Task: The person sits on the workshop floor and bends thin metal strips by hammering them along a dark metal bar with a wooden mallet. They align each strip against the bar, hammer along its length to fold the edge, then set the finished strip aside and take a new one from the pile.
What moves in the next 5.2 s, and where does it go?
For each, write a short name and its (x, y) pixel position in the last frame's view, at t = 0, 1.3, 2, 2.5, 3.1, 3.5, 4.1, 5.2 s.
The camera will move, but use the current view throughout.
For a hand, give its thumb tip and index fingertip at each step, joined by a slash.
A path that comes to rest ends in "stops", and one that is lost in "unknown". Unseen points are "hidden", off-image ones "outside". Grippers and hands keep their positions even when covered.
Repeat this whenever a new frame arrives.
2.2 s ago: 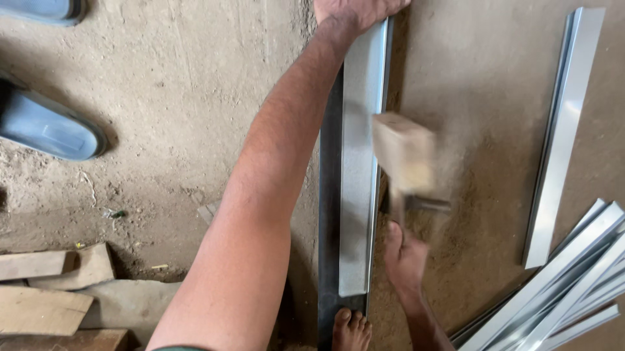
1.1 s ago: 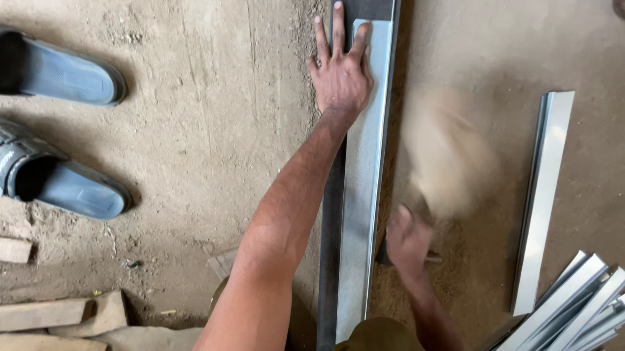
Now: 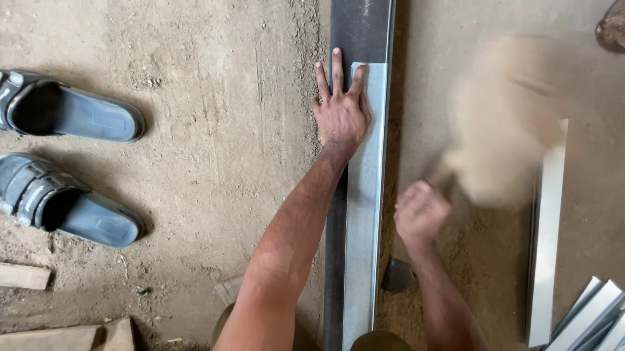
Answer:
wooden mallet: (508, 122) outside stops
wide steel chisel: (400, 276) (404, 265) (405, 269) (403, 273) (418, 323) outside outside outside
folded metal strip: (364, 205) (353, 215) (352, 243) (341, 242) (337, 249) (341, 264) (345, 274) (354, 254)
left hand: (358, 90)/(362, 65) (367, 226)/(334, 195) (356, 253)/(348, 227) (347, 246)/(339, 219) (345, 219)/(337, 188) (351, 231)/(341, 203) (354, 244)/(344, 216) (367, 214)/(358, 174)
right hand: (427, 176)/(408, 192) (412, 269)/(417, 248) (409, 275)/(419, 260) (411, 285)/(418, 271) (407, 297)/(403, 302) outside outside outside

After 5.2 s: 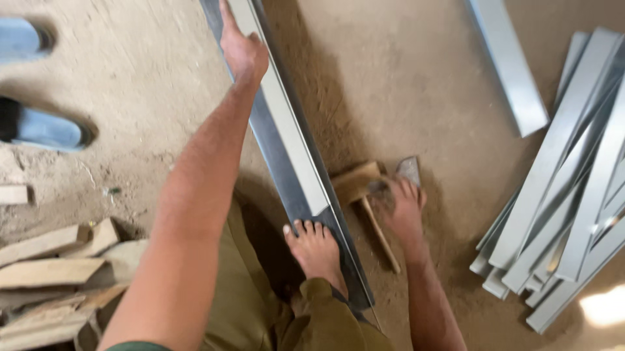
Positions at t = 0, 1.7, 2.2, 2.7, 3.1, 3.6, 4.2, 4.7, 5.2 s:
wooden mallet: (356, 183) (390, 210) (377, 201) (346, 152) (340, 124) (341, 76) (347, 147) stops
wide steel chisel: (402, 175) (433, 166) (433, 166) (433, 166) (433, 166) (433, 166) (438, 167) (373, 243) (361, 243)
folded metal strip: (272, 88) (282, 94) (284, 95) (286, 95) (286, 97) (283, 91) (273, 108) (272, 121) (281, 130)
left hand: (254, 28)/outside (281, 38)/(246, 18) unknown
right hand: (377, 203)/(387, 182) (316, 224)/(324, 224) (318, 230)/(325, 229) (353, 222)/(359, 231) (342, 177)/(348, 191) (348, 152)/(354, 167) (401, 176)/(409, 155) (371, 244)/(366, 241) (365, 235)/(370, 247)

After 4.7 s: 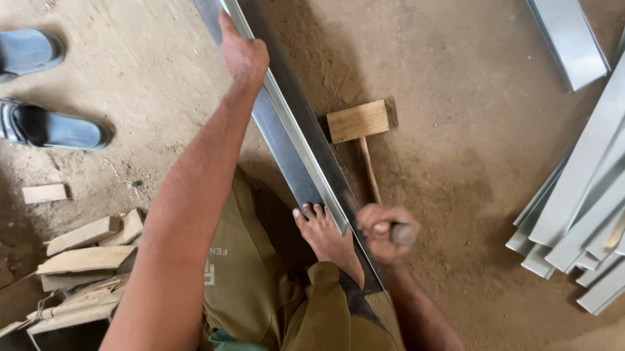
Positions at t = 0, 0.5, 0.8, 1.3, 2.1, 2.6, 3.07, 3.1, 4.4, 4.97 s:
wide steel chisel: (379, 225) (368, 226) (385, 241) (381, 221) (363, 215) (379, 230) (358, 210) (348, 200) (330, 159) (326, 120)
folded metal strip: (276, 100) (287, 109) (290, 116) (292, 121) (303, 130) (303, 133) (307, 152) (309, 153) (309, 163) (309, 162)
thin metal rod: (373, 273) hidden hidden hidden hidden hidden (257, 51) (255, 48) (245, 49) (240, 49)
left hand: (251, 39)/outside (259, 38)/(249, 27) (257, 47)/(235, 15) (271, 75)/(236, 35) (309, 147)/(283, 108) (269, 67)/(241, 32) (285, 112)/(262, 77) (287, 114)/(263, 79) (295, 144)/(279, 114) (294, 145)/(279, 117)
right hand: (382, 226)/(379, 222) (377, 216)/(382, 229) (374, 246)/(387, 251) (374, 207)/(378, 225) (362, 201)/(359, 212) (376, 217)/(379, 235) (358, 193)/(357, 208) (355, 190)/(352, 203) (339, 148)/(344, 166) (309, 94)/(317, 112)

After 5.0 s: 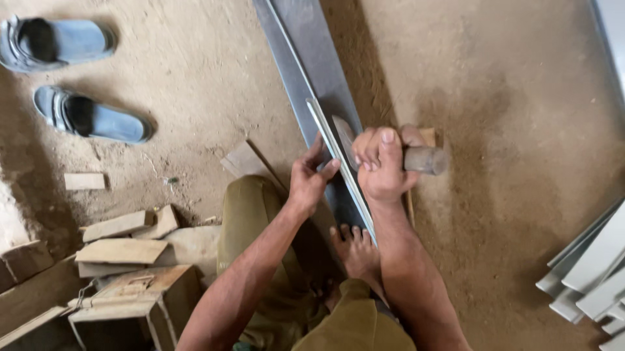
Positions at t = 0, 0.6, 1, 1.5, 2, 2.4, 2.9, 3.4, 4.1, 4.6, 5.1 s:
wooden mallet: (418, 137) (418, 137) (418, 137) (418, 137) (418, 137) (418, 137) (495, 188) stops
wide steel chisel: (383, 149) (363, 106) (411, 55) stops
folded metal strip: (350, 180) (346, 174) (361, 176) (372, 147) (355, 98) (341, 66) (349, 72) (345, 42) (351, 54) (340, 75) (341, 84)
thin metal rod: (296, 60) (289, 61) (290, 44) outside outside (358, 120) (428, 340) (403, 252) (407, 256) hidden hidden
left hand: (337, 162)/(324, 131) (337, 160)/(323, 130) (347, 150)/(313, 125) (373, 118)/(364, 86) (359, 124)/(361, 100) (336, 72)/(333, 49) (329, 48)/(335, 28) (328, 46)/(335, 26) (340, 46)/(356, 37) (339, 71)/(338, 53) (332, 64)/(337, 41)
right hand: (372, 123)/(376, 141) (347, 78)/(353, 100) (431, 98)/(434, 98) (390, 229)/(393, 211) (363, 159)/(363, 148) (402, 207)/(415, 200) (467, 243)/(497, 242) (375, 161)/(391, 149) (374, 186)/(386, 167) (368, 183)/(373, 164) (366, 185)/(373, 166)

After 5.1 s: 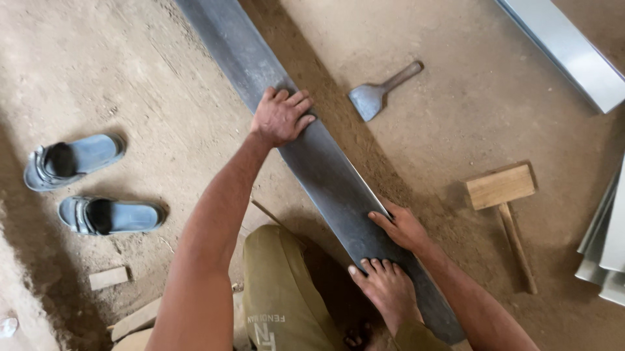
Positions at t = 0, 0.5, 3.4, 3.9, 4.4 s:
wooden mallet: (500, 187) (500, 187) (513, 290) (453, 229) (409, 169)
folded metal strip: (324, 132) (316, 115) (339, 152) (337, 147) (338, 142)
left hand: (312, 118)/(312, 99) (308, 117)/(311, 97) (302, 110)/(308, 97) (307, 109)/(309, 95) (310, 108)/(312, 90)
right hand: (373, 216)/(375, 197) (374, 217)/(375, 195) (465, 303)/(467, 312) (445, 266)/(450, 273) (422, 222)/(433, 237)

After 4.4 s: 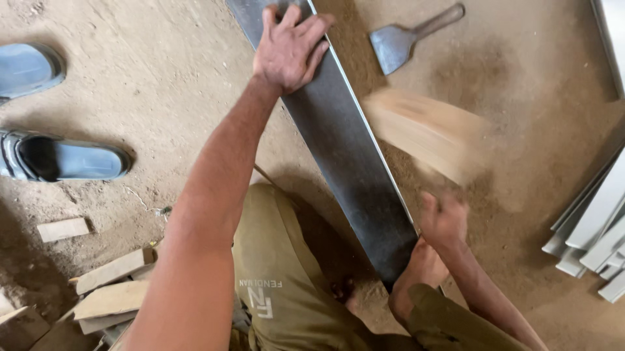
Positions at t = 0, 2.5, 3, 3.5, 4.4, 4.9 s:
wooden mallet: (427, 135) (481, 101) (486, 46) outside outside (478, 151)
folded metal strip: (352, 93) hidden (352, 84) (352, 85) (358, 100) (381, 104)
right hand: (426, 191)/(432, 206) (431, 160)/(427, 176) (424, 117)/(417, 138) (411, 97)/(413, 120) (399, 53)/(401, 81) (438, 233)/(441, 223)

